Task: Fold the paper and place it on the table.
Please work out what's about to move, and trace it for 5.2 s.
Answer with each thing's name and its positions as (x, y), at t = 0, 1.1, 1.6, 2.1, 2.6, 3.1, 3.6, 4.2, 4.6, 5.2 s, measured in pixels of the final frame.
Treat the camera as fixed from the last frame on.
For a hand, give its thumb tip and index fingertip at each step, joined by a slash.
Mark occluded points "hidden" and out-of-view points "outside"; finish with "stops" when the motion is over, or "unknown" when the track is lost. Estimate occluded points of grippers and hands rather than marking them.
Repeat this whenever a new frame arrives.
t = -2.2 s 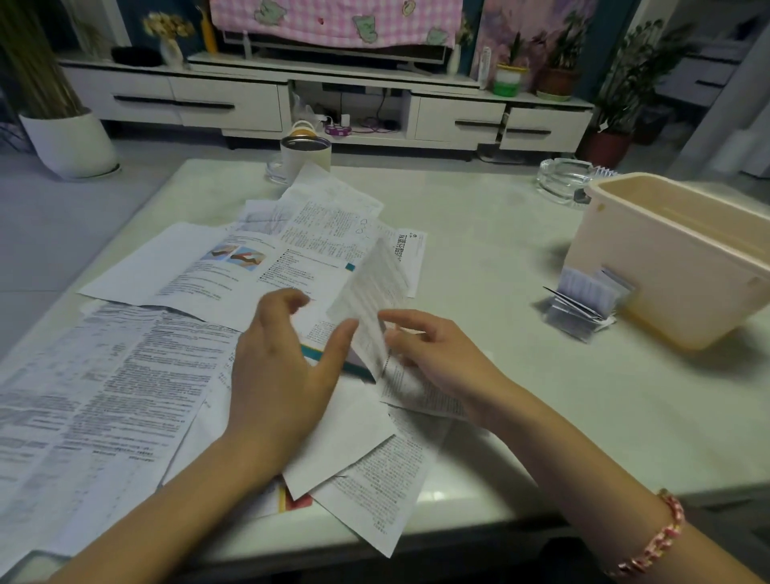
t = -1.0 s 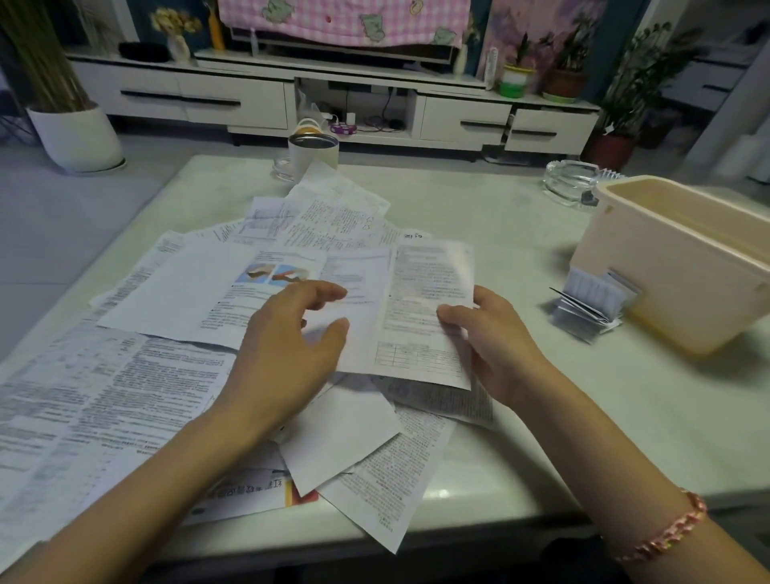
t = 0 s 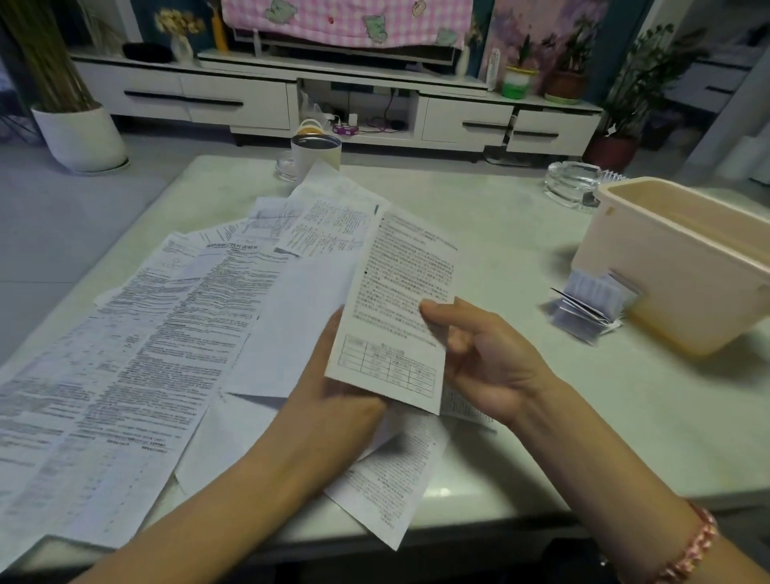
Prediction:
illustrated instruction leaflet: (385, 311) (385, 317) (364, 307) (355, 321) (607, 259) (569, 297) (498, 262) stops
small thin printed leaflet: hidden (279, 330) (279, 330) (279, 330) (279, 330) (279, 330) (279, 330) (280, 330) (368, 300) (395, 338)
left hand: (384, 373)/(418, 331) (369, 328)/(375, 326) (365, 314)/(379, 314) (311, 273)/(328, 274) (329, 323)/(353, 320) (341, 334)/(365, 331) (371, 332)/(383, 330) (354, 348)/(340, 328) (355, 249)/(393, 301) (382, 344)/(336, 254)
right hand: (418, 310)/(394, 296) (426, 282)/(397, 289) (407, 303)/(400, 321) (418, 321)/(408, 344) (649, 294)/(663, 307) (618, 310)/(617, 332) (520, 295)/(514, 295) (392, 331)/(397, 295) (404, 324)/(402, 276) (428, 300)/(458, 247)

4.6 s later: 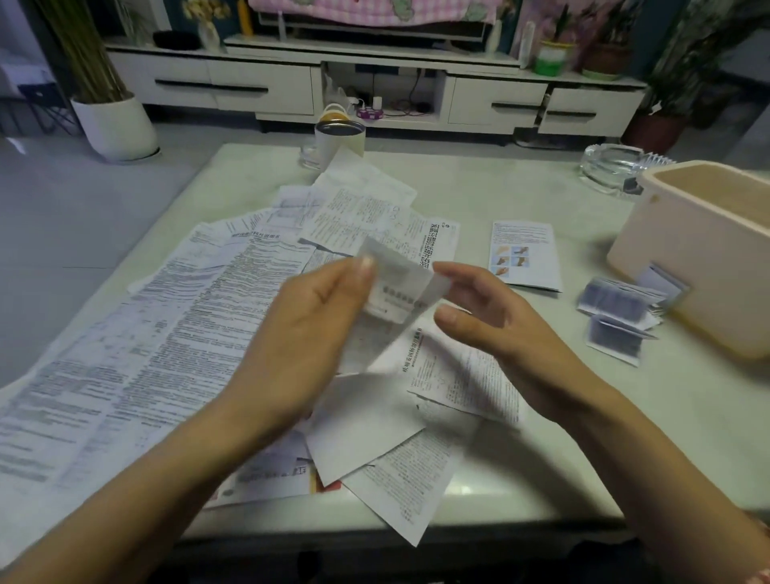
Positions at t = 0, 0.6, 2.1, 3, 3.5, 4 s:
small thin printed leaflet: (391, 299) (418, 335) (424, 335) (432, 378) (437, 361) (585, 348)
left hand: (378, 244)/(417, 297) (404, 340)/(359, 246) (399, 318)/(398, 313) (418, 360)/(445, 361) (419, 342)/(431, 370) (419, 371)/(438, 374)
right hand: (427, 320)/(426, 270) (452, 295)/(486, 239) (422, 330)/(422, 323) (405, 330)/(441, 334) (435, 330)/(445, 346) (599, 344)/(625, 376)

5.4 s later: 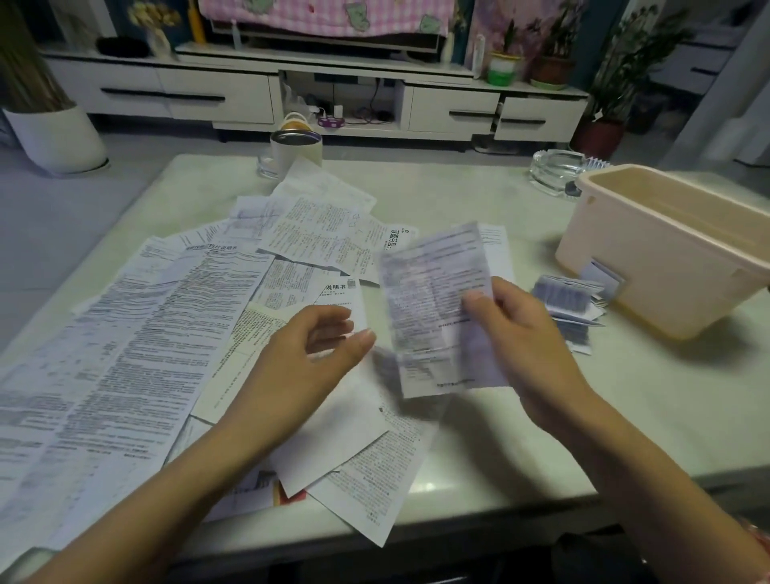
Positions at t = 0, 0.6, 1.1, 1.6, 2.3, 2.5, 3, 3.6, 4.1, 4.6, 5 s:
small white printed leaflet: (442, 309) (399, 342) (397, 397) (396, 372) (401, 363) (403, 381) (539, 339) stops
cream paper leaflet: (243, 355) (243, 355) (243, 355) (243, 355) (243, 355) (243, 355) (243, 355) (243, 355) (243, 355) (265, 372) (258, 380)
left hand: (381, 332)/(357, 313) (368, 343)/(369, 297) (401, 338)/(385, 320) (406, 363)/(407, 381) (383, 353)/(402, 349) (388, 364)/(417, 366) (375, 360)/(401, 363) (303, 302)/(326, 295) (266, 283)/(290, 278) (290, 363)/(273, 314) (274, 468)/(284, 326)
right hand: (467, 290)/(444, 299) (417, 346)/(413, 281) (397, 366)/(396, 353) (405, 354)/(403, 316) (404, 362)/(405, 323) (409, 360)/(408, 359) (565, 343)/(566, 364) (488, 298)/(506, 303) (315, 417)/(305, 408) (314, 410)/(311, 400) (310, 417)/(290, 384)

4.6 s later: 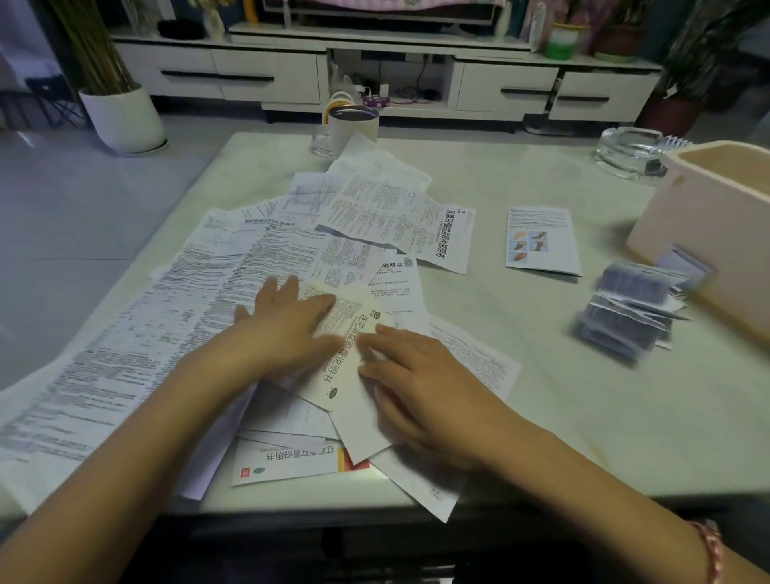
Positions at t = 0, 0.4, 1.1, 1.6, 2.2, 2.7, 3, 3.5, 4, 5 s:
cream paper leaflet: (331, 343) (327, 350) (448, 292) (450, 297) (450, 338) (474, 316) (466, 316) (460, 342) (449, 350) (463, 349)
left hand: (350, 337)/(331, 289) (338, 436)/(344, 301) (415, 315)/(433, 324) (402, 292)/(414, 297) (435, 296)/(442, 307) (425, 312)/(438, 328) (390, 314)/(427, 309) (412, 309)/(421, 315) (401, 291)/(424, 308) (423, 307)/(426, 330)
right hand: (377, 384)/(370, 375) (372, 391)/(350, 358) (481, 263)/(499, 244) (473, 303)/(510, 238) (445, 340)/(457, 314) (460, 296)/(450, 307) (472, 315)/(448, 299) (481, 293)/(456, 273) (429, 348)/(442, 355) (454, 321)/(465, 350)

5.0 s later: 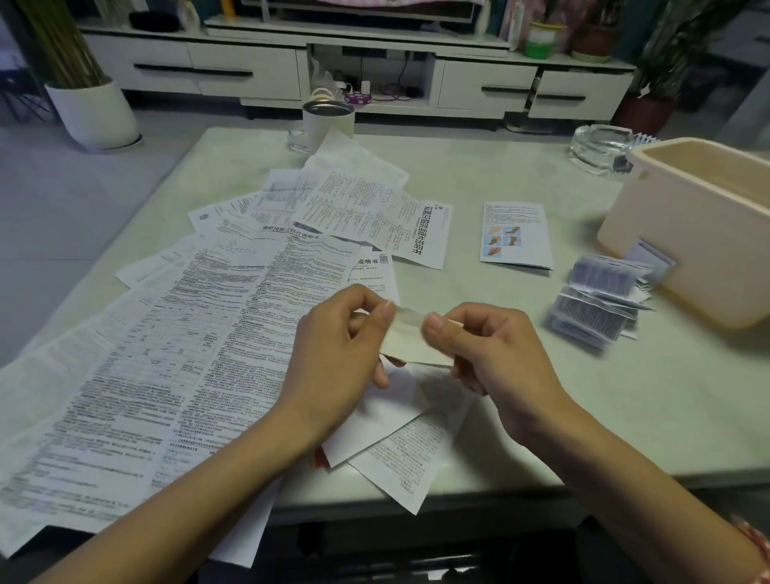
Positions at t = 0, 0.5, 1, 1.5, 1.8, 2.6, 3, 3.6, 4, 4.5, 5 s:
cream paper leaflet: (415, 338) (543, 333) (561, 336) (577, 336) stops
white leaflet with blank back: (373, 412) (373, 412) (373, 412) (366, 388) (371, 382) (411, 307) (412, 345) (406, 377) (417, 328) (425, 333) (413, 327)
left hand: (391, 301)/(394, 324) (406, 330)/(416, 333) (358, 286)/(377, 280) (344, 324)/(354, 302) (361, 307)/(367, 297) (388, 293)/(408, 297) (356, 279)/(394, 289) (402, 331)/(405, 321) (373, 299)/(375, 301) (390, 344)/(383, 338) (364, 301)/(358, 286)
right hand: (423, 314)/(434, 343) (563, 329)/(578, 355) (570, 316)/(615, 352) (391, 362)/(401, 339) (392, 351)/(382, 327) (430, 294)/(427, 273) (440, 317)/(433, 310) (403, 331)/(404, 325) (432, 295)/(445, 292) (437, 293)/(446, 289) (433, 305)/(435, 296)

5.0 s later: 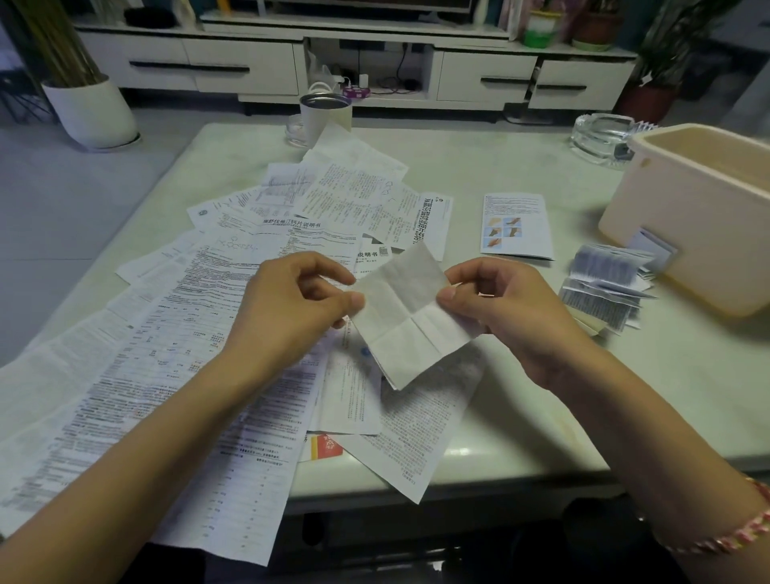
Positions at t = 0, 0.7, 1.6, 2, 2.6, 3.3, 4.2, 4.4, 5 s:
white leaflet with blank back: (411, 315) (410, 322) (405, 322) (411, 319) (414, 328) (572, 284) (564, 340) (572, 345) (557, 335)
left hand: (363, 293)/(357, 277) (344, 294)/(379, 302) (399, 303)/(403, 298) (394, 300)/(398, 311) (398, 301)/(399, 311) (532, 256)/(540, 248) (544, 341)/(532, 347) (549, 349)/(526, 357) (416, 291)/(401, 287)
right hand: (433, 295)/(434, 287) (447, 306)/(438, 302) (403, 322)/(395, 303) (410, 314)/(410, 302) (410, 324)/(427, 339) (581, 289)/(591, 301) (557, 325)/(582, 341) (567, 349)/(604, 366) (526, 292)/(562, 327)

